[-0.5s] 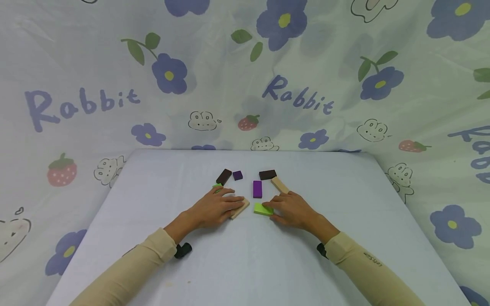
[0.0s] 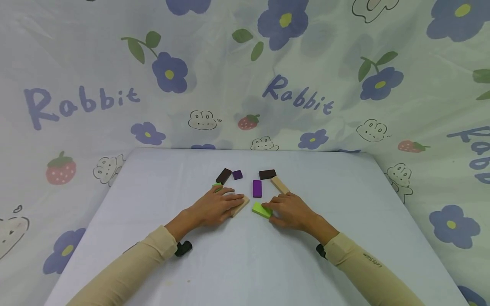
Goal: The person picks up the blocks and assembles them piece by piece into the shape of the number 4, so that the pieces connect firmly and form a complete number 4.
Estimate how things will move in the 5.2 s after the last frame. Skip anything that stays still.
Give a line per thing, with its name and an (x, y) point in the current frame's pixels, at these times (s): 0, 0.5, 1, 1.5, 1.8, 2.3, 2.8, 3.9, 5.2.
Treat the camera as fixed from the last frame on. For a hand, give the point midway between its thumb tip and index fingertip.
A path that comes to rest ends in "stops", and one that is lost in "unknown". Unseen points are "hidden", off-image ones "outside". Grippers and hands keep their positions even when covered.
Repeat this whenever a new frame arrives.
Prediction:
lime green rectangular block: (262, 211) (261, 212) (260, 214) (259, 217) (259, 217) (259, 217) (258, 218) (254, 220) (250, 221)
long natural wood block: (239, 207) (239, 206) (240, 203) (240, 201) (240, 201) (241, 201) (243, 200) (246, 200) (248, 201)
left hand: (231, 207) (232, 206) (233, 206) (234, 203) (234, 202) (233, 202) (235, 201) (238, 201) (240, 202)
right hand: (258, 214) (258, 215) (257, 218) (255, 222) (252, 219) (252, 219) (250, 221) (246, 224) (243, 224)

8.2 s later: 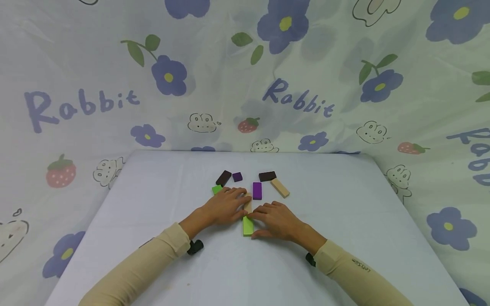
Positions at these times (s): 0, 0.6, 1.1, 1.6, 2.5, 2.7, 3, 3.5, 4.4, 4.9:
right hand: (241, 227) (245, 220) (247, 214) (247, 202) (243, 185) (242, 183) (240, 181) (237, 179) (231, 179) (229, 179)

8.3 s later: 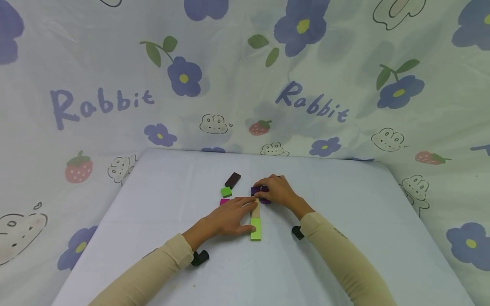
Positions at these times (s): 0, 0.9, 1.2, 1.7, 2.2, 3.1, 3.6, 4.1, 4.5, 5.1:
right hand: (247, 192) (247, 193) (247, 193) (254, 189) (267, 190) (280, 190) stops

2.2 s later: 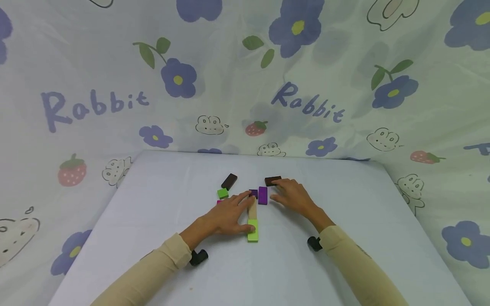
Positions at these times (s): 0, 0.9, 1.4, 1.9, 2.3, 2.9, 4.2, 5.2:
right hand: (263, 190) (277, 190) (277, 193) (277, 194) (276, 194) (278, 194) stops

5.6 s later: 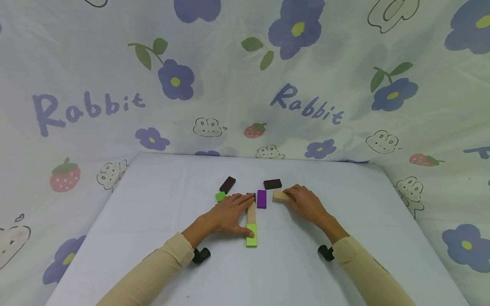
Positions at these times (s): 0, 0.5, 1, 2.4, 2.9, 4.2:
long natural wood block: (283, 196) (275, 207) (272, 210) (269, 199) (267, 198) (266, 198)
purple rectangular block: (262, 199) (262, 199) (262, 199) (260, 188) stops
right hand: (278, 198) (270, 209) (267, 211) (263, 200) (260, 198) (259, 198)

